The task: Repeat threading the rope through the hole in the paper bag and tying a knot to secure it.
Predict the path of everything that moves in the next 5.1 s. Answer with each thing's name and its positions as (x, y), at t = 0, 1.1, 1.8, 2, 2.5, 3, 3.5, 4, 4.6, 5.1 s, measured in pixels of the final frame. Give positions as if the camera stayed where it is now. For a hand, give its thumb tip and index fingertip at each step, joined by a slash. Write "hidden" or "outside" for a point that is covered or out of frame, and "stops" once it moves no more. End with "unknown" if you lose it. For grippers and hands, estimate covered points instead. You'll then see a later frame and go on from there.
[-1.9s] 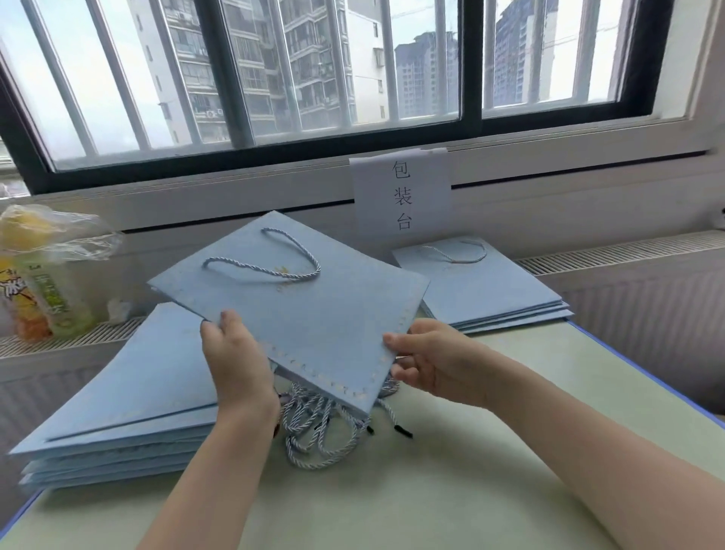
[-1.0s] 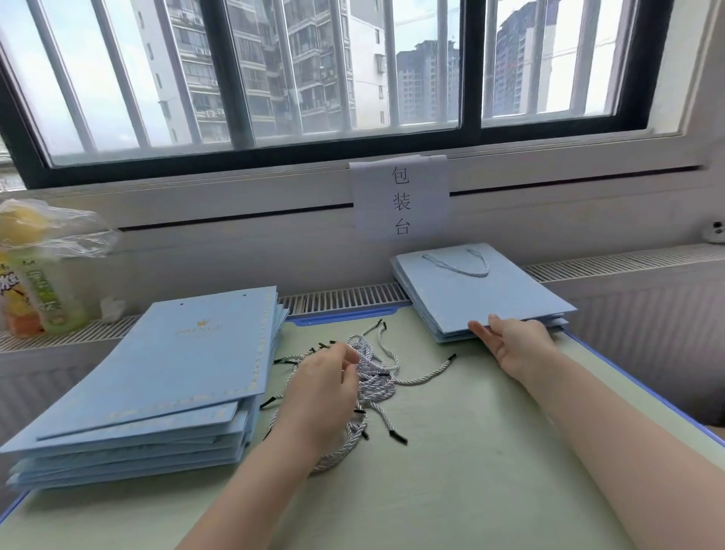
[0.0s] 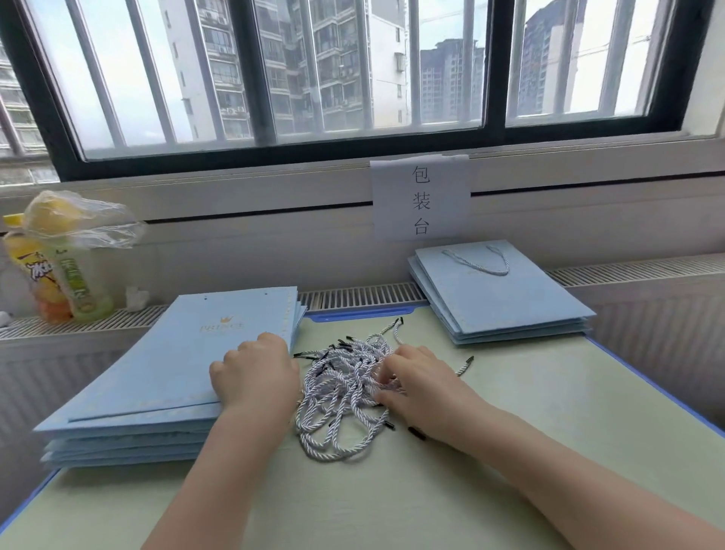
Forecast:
light blue PRINCE paper bag: (204, 348) (339, 342) (447, 429) (483, 471) (456, 488) (451, 490) (444, 484) (448, 481) (440, 491) (443, 495)
twisted silver-blue rope with black tips: (383, 394) (427, 439) (461, 306) (456, 281) (383, 354) (370, 362) (377, 359) (387, 347) (373, 359) (367, 361)
left hand: (284, 351)/(263, 347) (427, 382)/(451, 381) (328, 324)/(319, 310) (371, 351)/(362, 336) (368, 356)/(373, 356) (358, 356)/(377, 341) (360, 345)/(390, 333) (365, 346)/(392, 327) (363, 365)/(369, 352) (354, 382)/(350, 378)
right hand: (370, 384)/(375, 374) (409, 343)/(413, 362) (484, 298)/(463, 280) (456, 276)/(438, 280) (379, 355)/(377, 356) (368, 367)/(374, 377) (370, 354)/(374, 368) (370, 346)/(381, 341) (367, 364)/(360, 349) (372, 361)/(362, 353)

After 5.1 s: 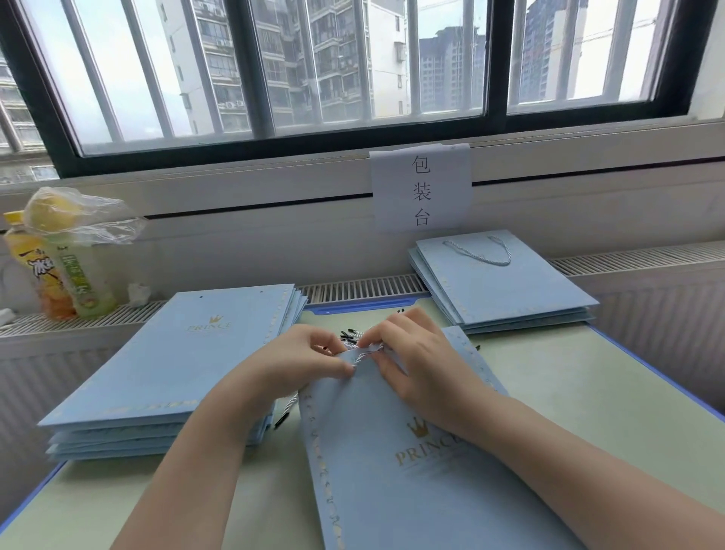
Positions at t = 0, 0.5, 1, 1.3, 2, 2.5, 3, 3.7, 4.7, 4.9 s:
light blue PRINCE paper bag: (442, 482) (447, 475) (445, 482) (446, 481) (447, 476) (445, 479) (451, 469) (448, 483) (443, 500) (441, 503)
twisted silver-blue rope with black tips: (368, 352) (373, 346) (369, 352) (369, 353) (372, 350) (367, 355) (380, 346) (432, 304) (431, 297) (427, 298)
left hand: (355, 373)/(351, 369) (358, 367)/(364, 356) (346, 382)/(350, 364) (346, 382)/(347, 366) (354, 373)/(362, 358) (348, 384)/(355, 369) (358, 368)/(368, 343) (375, 339)/(328, 375) (398, 381)/(381, 366) (397, 367)/(378, 361)
right hand: (373, 352)/(363, 344) (386, 336)/(370, 331) (389, 337)/(371, 337) (390, 333)/(372, 334) (383, 344)/(375, 336) (380, 339)/(371, 338) (392, 337)/(387, 337) (463, 256)/(460, 261) (451, 267)/(453, 257) (436, 286)/(438, 263)

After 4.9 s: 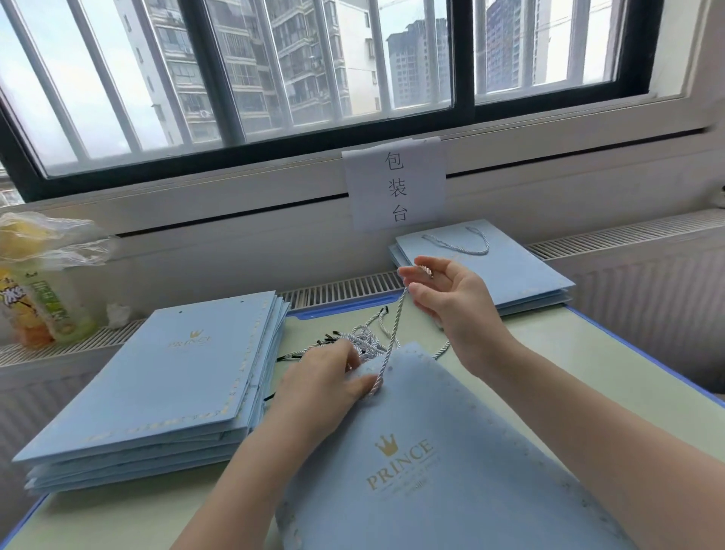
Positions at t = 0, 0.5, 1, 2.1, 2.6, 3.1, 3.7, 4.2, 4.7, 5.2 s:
light blue PRINCE paper bag: (431, 497) (427, 505) (421, 511) (416, 511) stops
twisted silver-blue rope with black tips: (403, 295) (399, 345) (395, 411) (388, 425) stops
left hand: (379, 366)/(360, 362) (380, 335)/(355, 347) (363, 362)/(354, 374) (360, 378)/(366, 373) (362, 378)/(359, 368) (355, 381)/(365, 373) (352, 380)/(361, 379) (339, 383)/(363, 381) (352, 387)/(367, 373) (349, 374)/(361, 368)
right hand: (411, 282)/(411, 259) (395, 285)/(382, 306) (369, 334)/(362, 337) (359, 358)/(366, 366) (357, 351)/(353, 361) (359, 365)/(354, 373) (358, 357)/(349, 365) (356, 362)/(347, 372) (361, 372)/(351, 374) (349, 380)/(348, 353)

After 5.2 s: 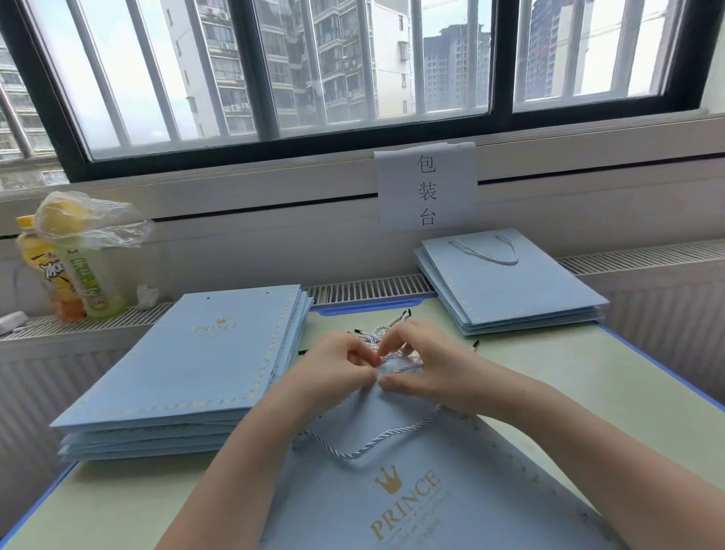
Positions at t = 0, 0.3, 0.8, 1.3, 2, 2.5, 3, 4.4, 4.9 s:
light blue PRINCE paper bag: (432, 518) (435, 519) (435, 518) (435, 521) (432, 504) (447, 452) (460, 420) (403, 389) (393, 405)
twisted silver-blue rope with black tips: (408, 429) (410, 433) (404, 424) (402, 422) (401, 403) (445, 386) (437, 346) hidden hidden
left hand: (373, 374)/(386, 369) (390, 383)/(402, 359) (390, 382)/(397, 348) (389, 391)/(394, 355) (394, 362)/(387, 336) (459, 398)/(430, 397) (437, 337)/(430, 365) unknown
right hand: (373, 379)/(374, 352) (376, 381)/(382, 356) (377, 356)/(378, 347) (377, 352)/(379, 350) (394, 333)/(386, 330) (465, 286)/(449, 292) (520, 269)/(502, 263) (447, 301)/(433, 310) (462, 358)/(449, 360)

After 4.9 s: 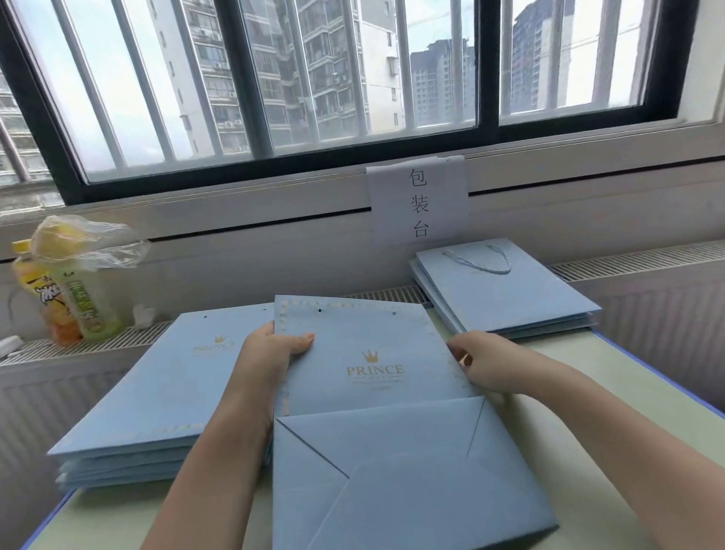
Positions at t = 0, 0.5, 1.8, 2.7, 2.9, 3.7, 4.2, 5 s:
light blue PRINCE paper bag: (391, 420) (392, 420) (468, 462) (467, 459) (467, 457) (468, 452) (466, 453) (460, 486)
twisted silver-blue rope with black tips: hidden hidden (385, 333) (383, 326) (416, 316) (409, 337) (399, 334) (396, 364)
left hand: (313, 339)/(321, 329) (317, 340)/(324, 332) (387, 354)/(389, 365) (385, 330)/(386, 367) (394, 343)/(387, 384) (383, 333)/(377, 372) (379, 331)/(372, 326) (354, 369)/(357, 344)
right hand: (458, 369)/(446, 371) (471, 373)/(465, 375) (426, 305)/(410, 294) (367, 355)/(362, 316) (373, 349)/(371, 349) (410, 306)/(405, 311) (386, 338)/(391, 344) (383, 365)/(376, 371)

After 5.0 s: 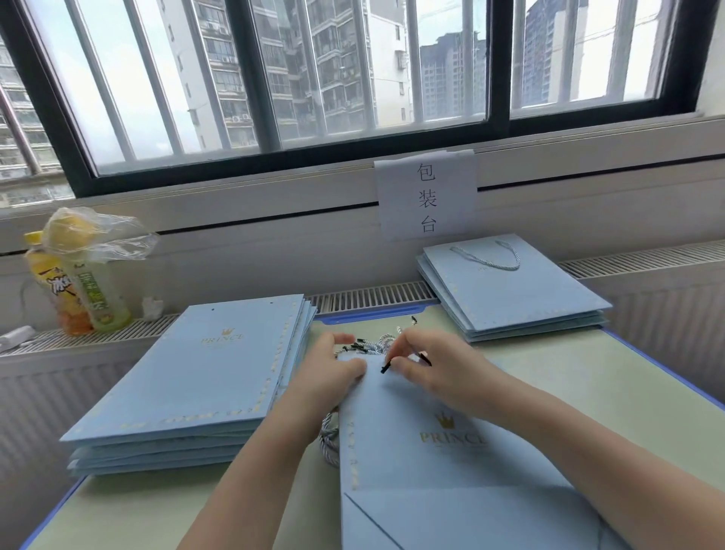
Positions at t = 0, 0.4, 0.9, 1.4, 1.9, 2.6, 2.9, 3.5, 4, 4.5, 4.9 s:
light blue PRINCE paper bag: (467, 482) (479, 499) (478, 505) (478, 507) (478, 505) (474, 507) (473, 507) (474, 510) (478, 507) stops
twisted silver-blue rope with black tips: (403, 358) (396, 366) (400, 363) (404, 362) (396, 370) (391, 375) (392, 371) (394, 371) (393, 362) (396, 354) (434, 406)
left hand: (361, 363)/(364, 339) (386, 365)/(386, 362) (389, 369)/(395, 364) (385, 380)/(396, 367) (375, 363)/(398, 358) (383, 374)/(401, 372) (376, 377)/(398, 370) (384, 377)/(392, 371) (374, 362)/(394, 351) (369, 350)/(387, 341) (390, 347)/(396, 350)
right hand: (390, 359)/(383, 365) (392, 364)/(395, 372) (391, 359)/(393, 362) (386, 366)/(388, 367) (386, 371)/(400, 372) (387, 372)/(397, 369) (392, 367)/(396, 365) (390, 367)/(398, 366) (393, 362)/(397, 362) (394, 346)/(391, 352) (405, 332)/(401, 338)

